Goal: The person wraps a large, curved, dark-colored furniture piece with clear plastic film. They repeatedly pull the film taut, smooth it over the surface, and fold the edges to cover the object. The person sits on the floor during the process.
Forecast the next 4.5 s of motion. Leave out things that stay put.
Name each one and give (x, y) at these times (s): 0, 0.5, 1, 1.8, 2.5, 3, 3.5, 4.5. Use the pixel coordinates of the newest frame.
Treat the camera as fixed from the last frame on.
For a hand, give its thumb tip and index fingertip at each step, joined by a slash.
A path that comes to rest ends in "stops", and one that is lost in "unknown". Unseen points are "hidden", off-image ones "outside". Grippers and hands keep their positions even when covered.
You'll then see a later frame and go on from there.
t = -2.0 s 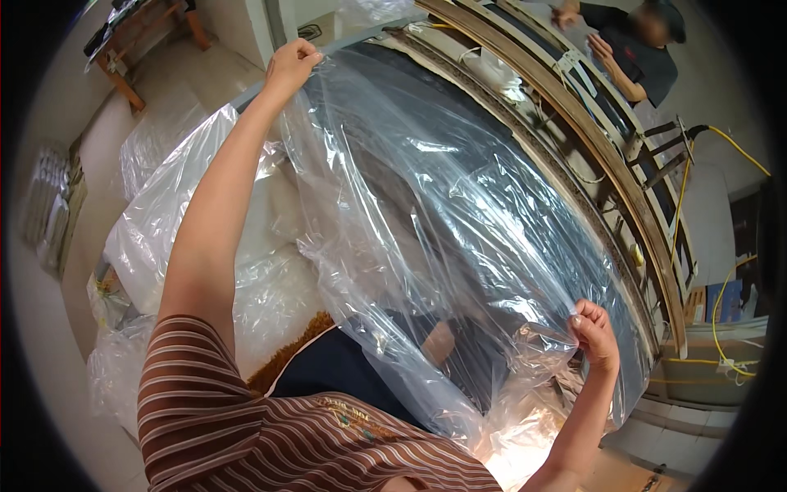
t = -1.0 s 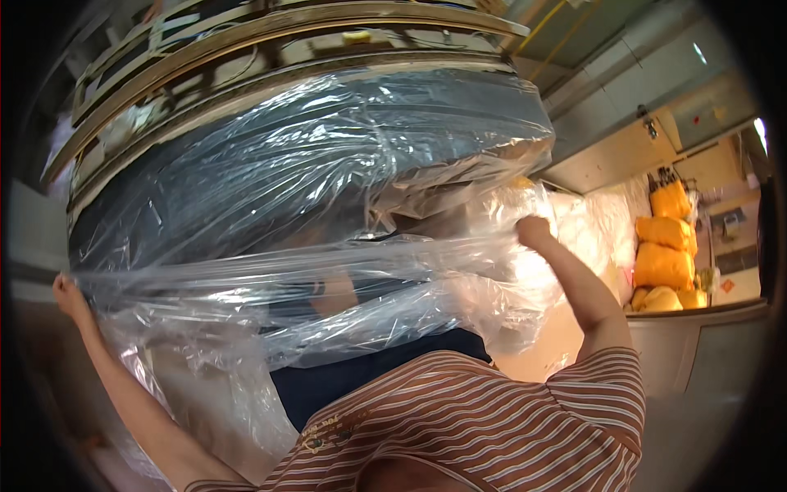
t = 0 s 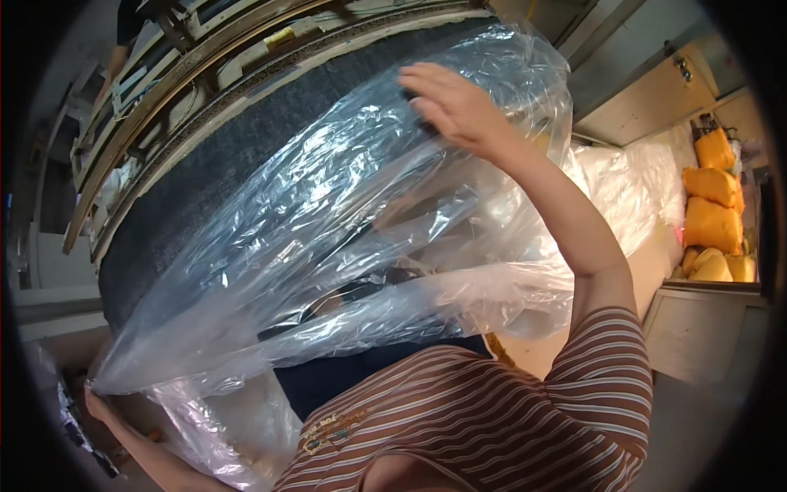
clear plastic film: (350, 228) (343, 254) (270, 238) (253, 206) (280, 205) (373, 191) (365, 227) (351, 248)
left hand: (87, 389)/(87, 382) (131, 445)/(130, 437) (86, 314)/(84, 313) (96, 241)/(99, 244) (85, 307)/(86, 304) (181, 223)/(174, 215) (110, 326)/(109, 327) (124, 320)/(129, 317)
right hand: (424, 107)/(418, 80) (407, 89)/(413, 81) outside (489, 1)/(499, 5) (483, 30)/(490, 28) (486, 52)/(505, 40) (445, 116)/(448, 82) (476, 102)/(469, 100)

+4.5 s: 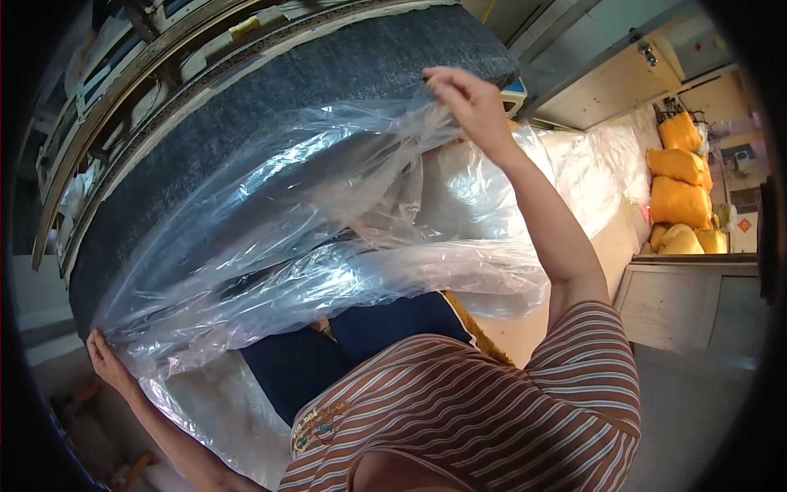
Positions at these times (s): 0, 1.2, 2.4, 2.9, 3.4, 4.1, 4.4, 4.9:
clear plastic film: (320, 234) (282, 259) (303, 218) (259, 204) (250, 192) (238, 193) (240, 224) (206, 272)
left hand: (96, 333)/(102, 329) (80, 283)/(84, 284) (117, 375)/(119, 369) (76, 264)/(79, 263) (72, 230)/(74, 240) (65, 271)/(67, 265) (115, 223)/(110, 220) (167, 189)/(143, 174)
right hand: (442, 83)/(435, 81) (353, 174)/(354, 165) (392, 39)/(396, 31) outside outside (388, 4)/(398, 14) (483, 23)/(487, 23) (264, 174)/(232, 146)

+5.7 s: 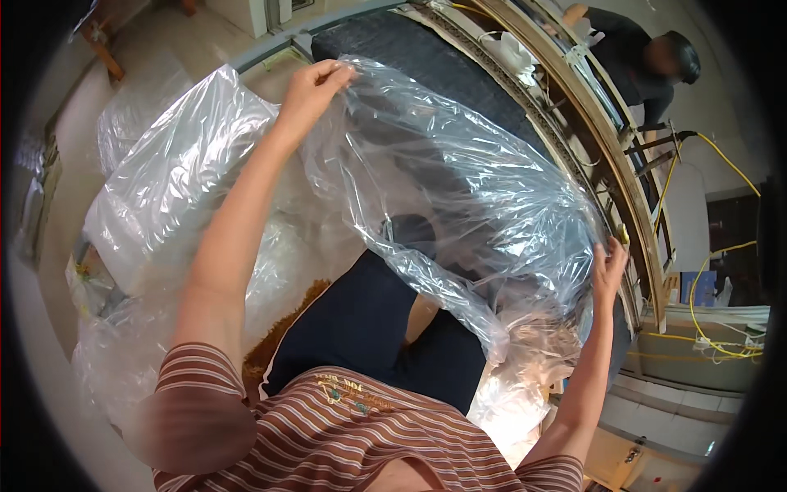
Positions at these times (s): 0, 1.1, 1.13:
clear plastic film: (461, 215) (525, 234) (525, 233)
left hand: (350, 68)/(351, 76) (506, 72)/(497, 66) (505, 71)/(494, 64)
right hand: (603, 247)/(611, 241) (626, 296)/(624, 298) (626, 296)/(624, 298)

